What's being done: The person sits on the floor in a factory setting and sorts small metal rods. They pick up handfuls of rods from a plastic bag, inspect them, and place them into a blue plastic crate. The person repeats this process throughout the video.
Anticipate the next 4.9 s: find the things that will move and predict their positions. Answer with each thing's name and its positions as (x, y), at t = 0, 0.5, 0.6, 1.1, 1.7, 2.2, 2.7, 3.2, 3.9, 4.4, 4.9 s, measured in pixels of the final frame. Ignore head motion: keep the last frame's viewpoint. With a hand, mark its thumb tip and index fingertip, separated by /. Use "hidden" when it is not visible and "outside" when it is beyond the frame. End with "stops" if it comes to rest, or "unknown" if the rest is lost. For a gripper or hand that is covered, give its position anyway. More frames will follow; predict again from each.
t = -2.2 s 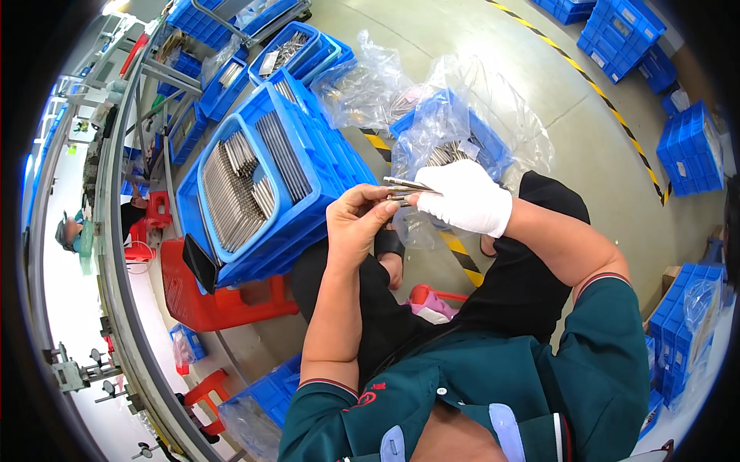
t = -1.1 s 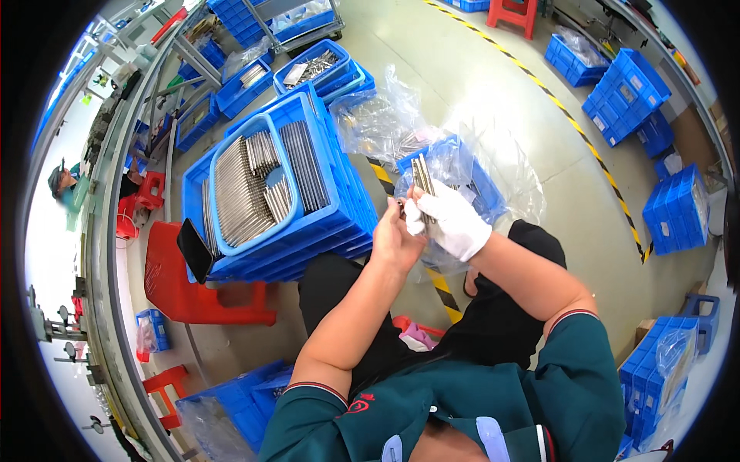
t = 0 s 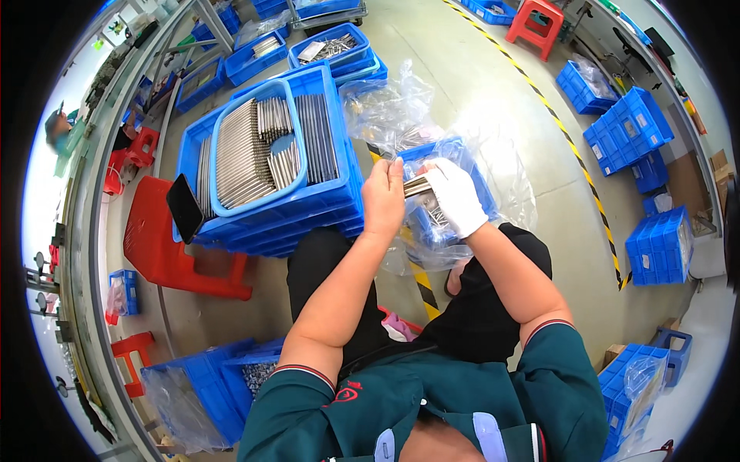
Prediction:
bunch of short metal rods: (416, 186) (412, 227) (406, 218) (420, 187) (421, 187) (421, 184) (420, 181) (420, 191) (418, 199) (418, 198) (413, 205)
left hand: (396, 163)/(395, 175) (413, 183)/(400, 187) (410, 180)/(397, 184) (383, 171)/(391, 185) (400, 185)/(408, 191) (392, 182)/(405, 183) (398, 186)/(406, 185) (384, 175)/(390, 182) (396, 194)/(396, 196) (386, 181)/(388, 184) (397, 193)/(393, 197)
right hand: (426, 169)/(420, 174) (404, 218)/(400, 235) (401, 218)/(398, 233) (423, 200)/(421, 209) (424, 198)/(431, 200) (424, 195)/(432, 197) (423, 192)/(430, 195) (423, 201)/(428, 210) (420, 210)/(426, 217) (422, 209)/(428, 218) (417, 215)/(424, 217)

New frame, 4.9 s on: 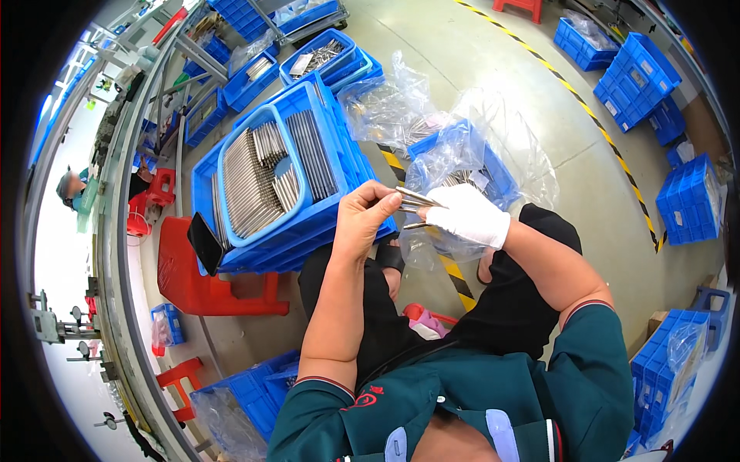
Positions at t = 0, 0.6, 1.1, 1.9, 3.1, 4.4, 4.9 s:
bunch of short metal rods: (419, 204) (419, 204) (418, 210) (420, 220) (407, 180) (285, 132) (288, 127)
left hand: (399, 196)/(396, 200) (396, 191)/(403, 192) (387, 187)/(393, 189) (396, 199)/(400, 200) (384, 183)/(393, 193) (407, 190)/(417, 183) (406, 189)/(413, 185)
right hand: (424, 215)/(433, 215) (423, 211)/(433, 216) (422, 219)/(432, 222) (422, 227)/(431, 230) (407, 197)/(415, 196) (274, 123)/(283, 119) (273, 118)/(280, 120)

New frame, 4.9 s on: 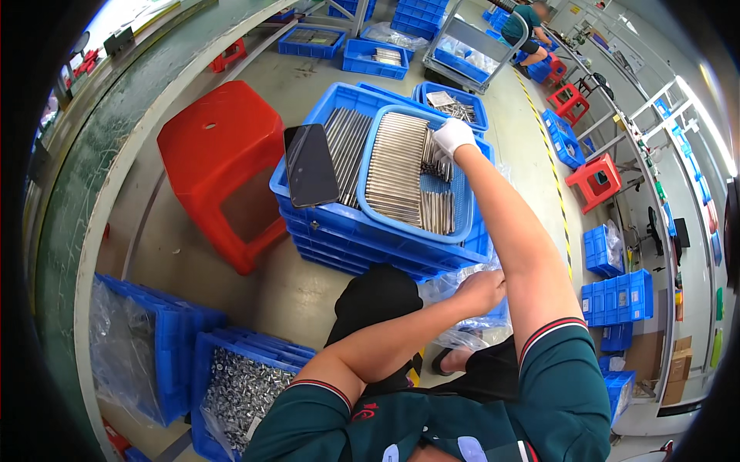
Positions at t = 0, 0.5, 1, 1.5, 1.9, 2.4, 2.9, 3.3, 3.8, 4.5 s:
left hand: (506, 283)/(502, 281) (499, 280)/(487, 279) (504, 283)/(497, 292) (501, 288)/(494, 298) (503, 288)/(495, 297) (502, 289)/(494, 298) (503, 290)/(493, 299) (503, 294)/(493, 302) stops
right hand: (437, 133)/(436, 139) (513, 183)/(511, 184) (484, 297)/(483, 302) (466, 295)/(462, 295) (468, 296)/(465, 297) (466, 300)/(467, 304) (459, 297)/(459, 301) (454, 300)/(452, 305) (466, 299)/(465, 301) (469, 314)/(468, 314)

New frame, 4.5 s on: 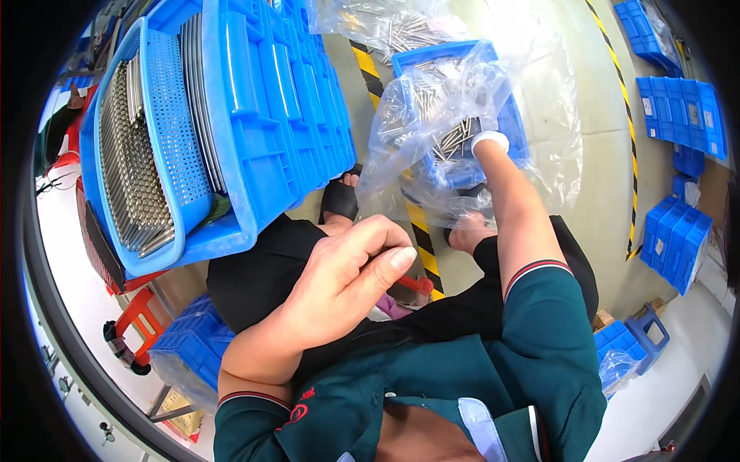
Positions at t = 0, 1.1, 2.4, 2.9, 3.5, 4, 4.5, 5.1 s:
bunch of short metal rods: hidden (468, 205) (409, 223) (393, 228) (386, 215) (390, 254) (386, 261) (390, 263)
left hand: (409, 256)/(402, 260) (360, 216)/(379, 220) (347, 238)/(362, 225) (342, 236)/(351, 223) (333, 221)/(337, 207) (333, 231)/(348, 223) (338, 243)/(348, 226) (348, 248)/(354, 235)
right hand: (481, 151)/(481, 150) (467, 236)/(478, 218) (421, 247)/(437, 226) (407, 254)/(429, 233) (400, 243)/(421, 221) (398, 276)/(411, 275) (391, 292)/(402, 289) (394, 282)/(411, 264)

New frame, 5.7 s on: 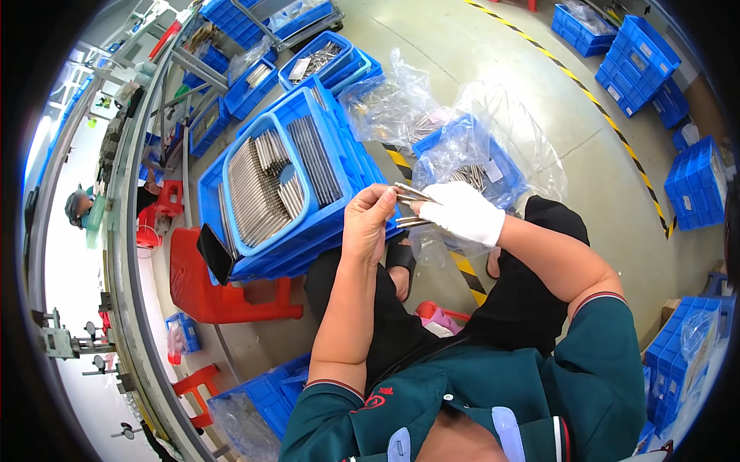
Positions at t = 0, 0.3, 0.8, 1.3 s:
left hand: (388, 190)/(395, 191) (389, 187)/(396, 187) (391, 191)/(396, 189) (378, 187)/(381, 186)

